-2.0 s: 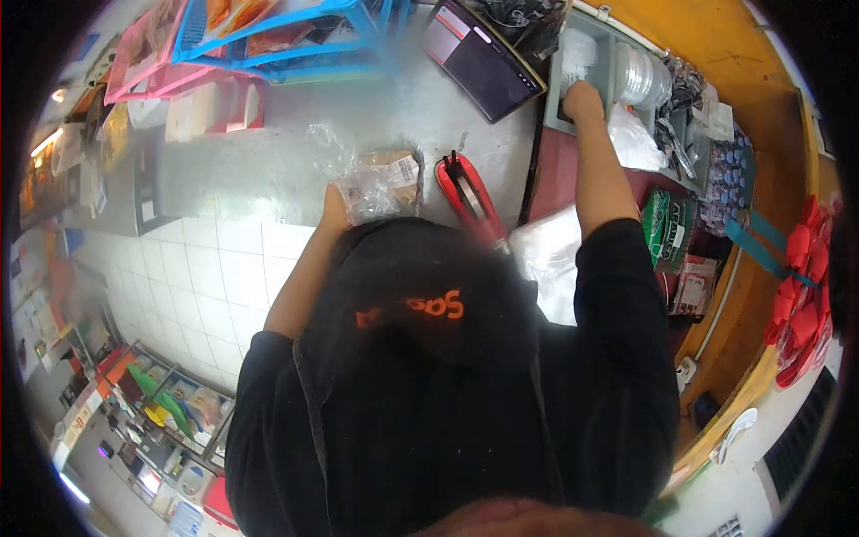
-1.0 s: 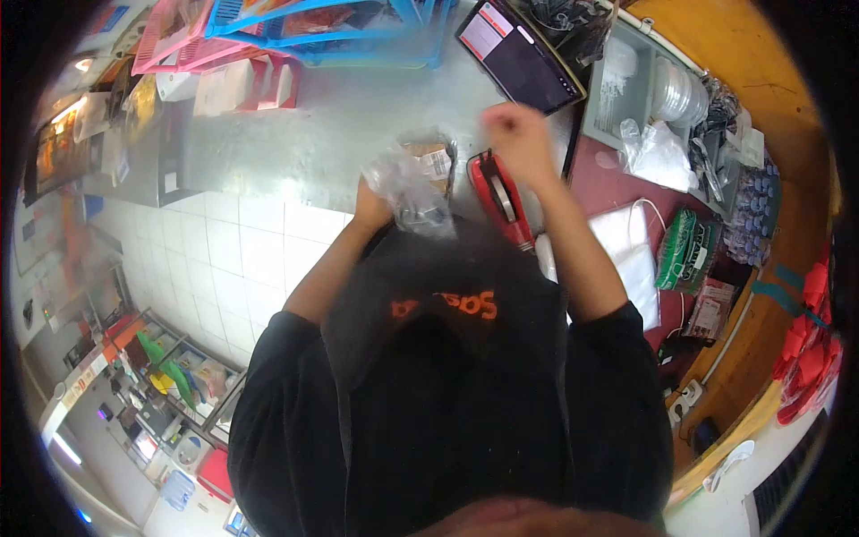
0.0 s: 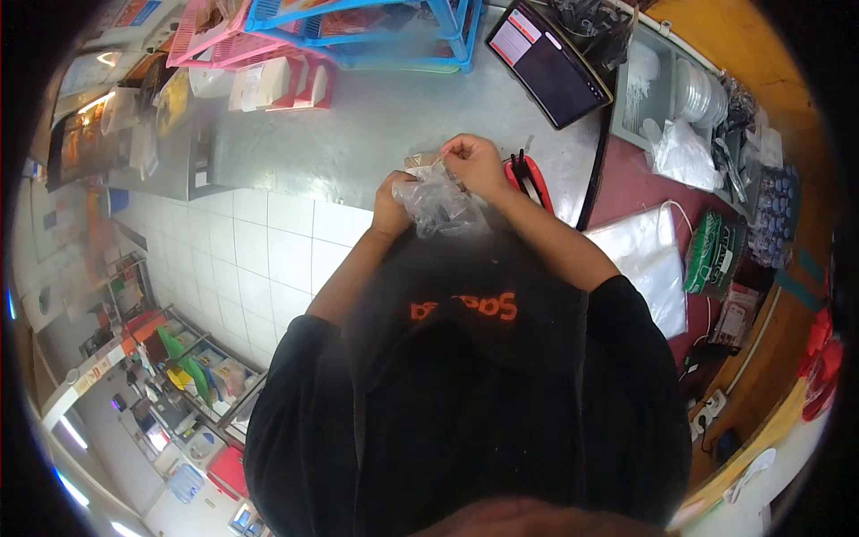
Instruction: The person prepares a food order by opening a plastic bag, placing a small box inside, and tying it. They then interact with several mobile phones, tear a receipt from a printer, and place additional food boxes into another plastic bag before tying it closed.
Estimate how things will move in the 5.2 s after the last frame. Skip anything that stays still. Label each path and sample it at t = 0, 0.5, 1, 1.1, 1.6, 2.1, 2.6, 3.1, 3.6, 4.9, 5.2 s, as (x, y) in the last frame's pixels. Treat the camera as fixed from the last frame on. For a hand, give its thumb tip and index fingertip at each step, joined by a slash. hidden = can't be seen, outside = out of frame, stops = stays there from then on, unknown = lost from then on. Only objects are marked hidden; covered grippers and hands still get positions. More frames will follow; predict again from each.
clear plastic bag with brown food box: (435, 199) (427, 200) (427, 172) (421, 156) (433, 334) (391, 531) outside outside outside outside outside
thin white cable tie: (438, 160) (382, 245) (382, 290) (382, 301) (384, 367) (378, 535) outside outside outside hidden hidden
left hand: (423, 195)/(418, 185) (416, 195)/(416, 180) (413, 177)/(410, 168) (407, 173)/(408, 164) (418, 323)/(438, 309) (378, 511)/(386, 520) outside outside outside outside outside
right hand: (441, 156)/(438, 156) (433, 186)/(432, 174) (434, 187)/(430, 171) (428, 198)/(428, 176) (391, 364)/(390, 366) (377, 534)/outside outside outside outside (488, 536)/outside outside

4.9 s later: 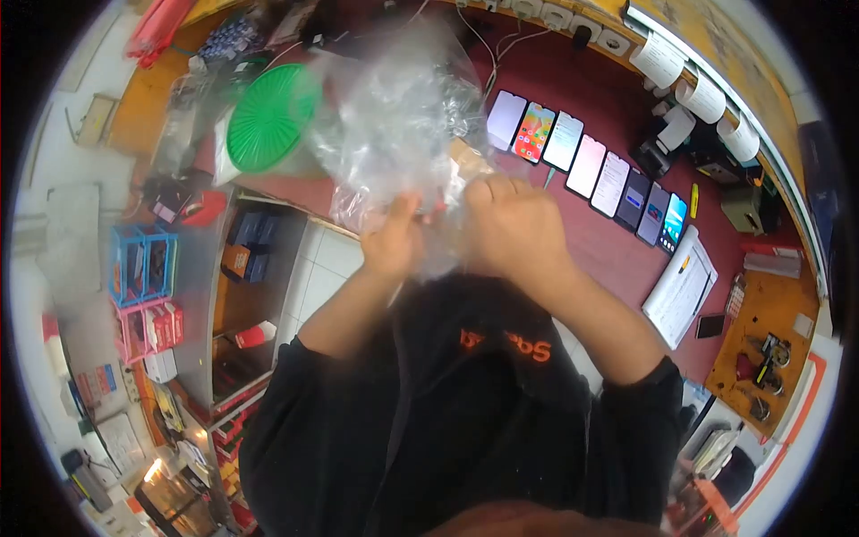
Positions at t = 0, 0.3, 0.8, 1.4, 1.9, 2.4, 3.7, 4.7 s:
clear plastic bag with brown food box: (416, 181) (358, 114) (344, 56) hidden hidden hidden hidden hidden
long printed receipt: hidden hidden hidden hidden hidden hidden (599, 174) (593, 193)
left hand: (418, 192)/(426, 170) (257, 105)/(268, 115) (315, 47)/(322, 42) (441, 117)/(418, 102) (647, 142)/(643, 120) (718, 192)/(719, 176) (584, 234)/(602, 221) (583, 234)/(596, 218)
right hand: (473, 221)/(485, 207) (565, 194)/(573, 193) (545, 335)/(549, 337) (629, 314)/(634, 310) (677, 289)/(681, 279) (677, 239)/(677, 229) (677, 238)/(687, 221) (664, 278)/(665, 268)

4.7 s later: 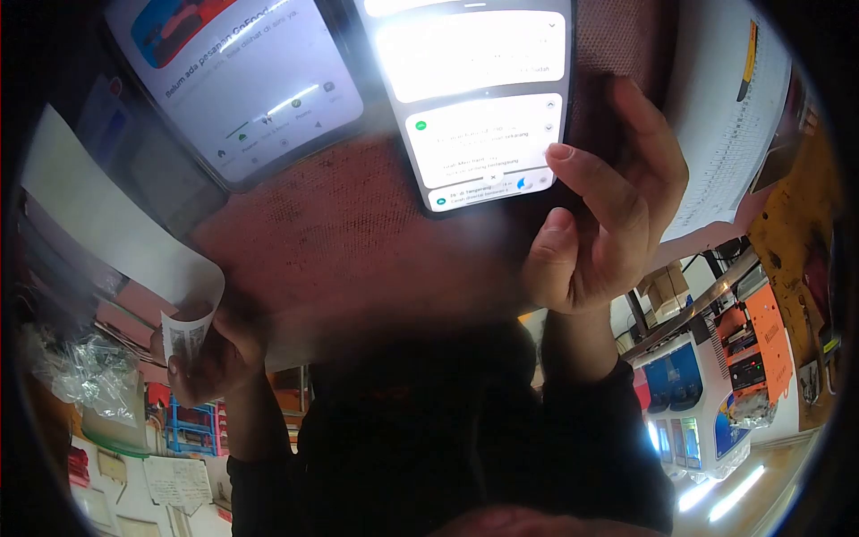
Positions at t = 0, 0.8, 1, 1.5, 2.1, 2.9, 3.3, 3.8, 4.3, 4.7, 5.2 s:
long printed receipt: (121, 231) (148, 205) (168, 237) hidden outside hidden outside outside hidden hidden hidden
short order slip: hidden hidden hidden hidden hidden hidden hidden hidden outside outside (159, 349)
left hand: (210, 305)/(166, 358) (236, 335)/(202, 323) (337, 421)/(340, 459) unknown
right hand: (573, 207)/(568, 138) (457, 194)/(566, 127) (316, 393)/(282, 399) (467, 413)/(467, 440) unknown

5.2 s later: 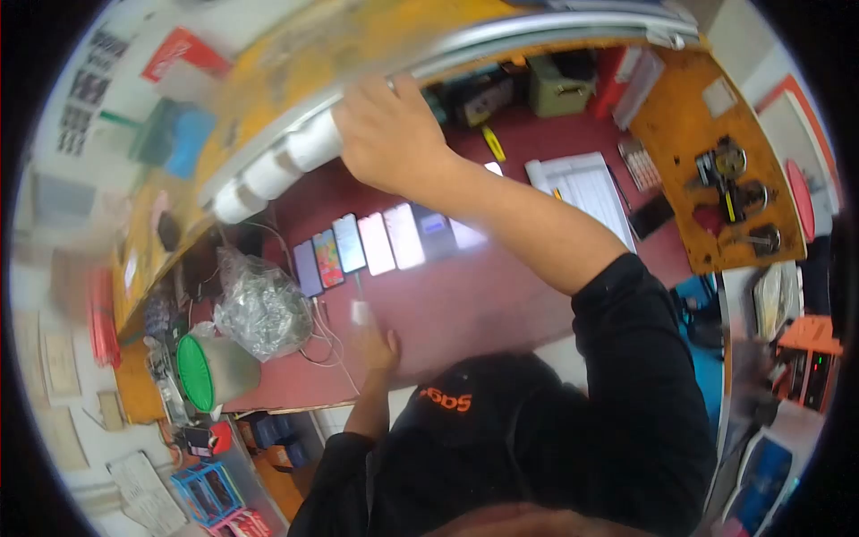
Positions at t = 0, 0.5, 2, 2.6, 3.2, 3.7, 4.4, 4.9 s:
short order slip: (362, 317) (359, 316) (368, 306) (369, 304) (357, 321) (352, 326) (346, 332) hidden
right hand: (356, 133)/(356, 122) (512, 222)/(516, 200) (517, 225)/(512, 211) (518, 228)/(513, 214) (508, 218)/(509, 201) (512, 208)/(510, 191) stops

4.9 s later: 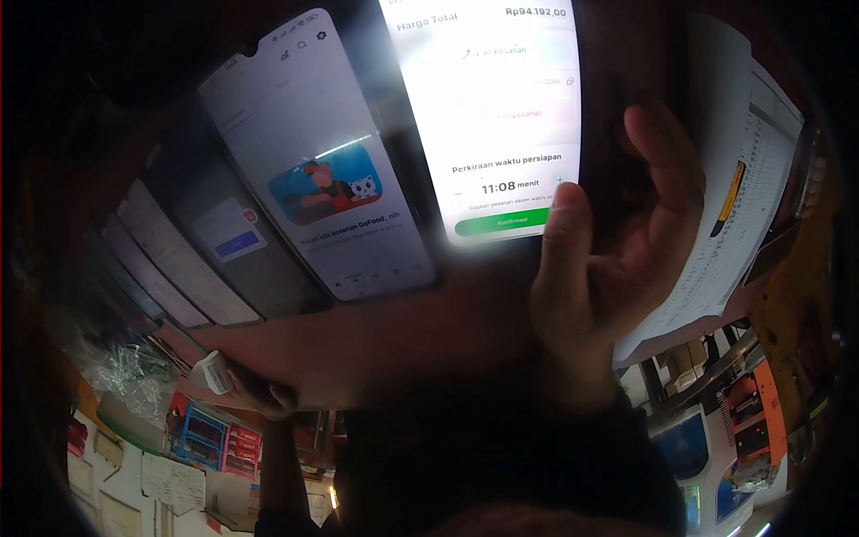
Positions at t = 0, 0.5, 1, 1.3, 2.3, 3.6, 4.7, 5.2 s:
short order slip: hidden hidden hidden (213, 372) (249, 455) outside (391, 531) hidden
right hand: (584, 186)/(645, 112) (578, 186)/(637, 117) (531, 237)/(533, 160) (516, 244)/(508, 169) (372, 455)/(385, 455) outside (322, 457)/(316, 451) unknown

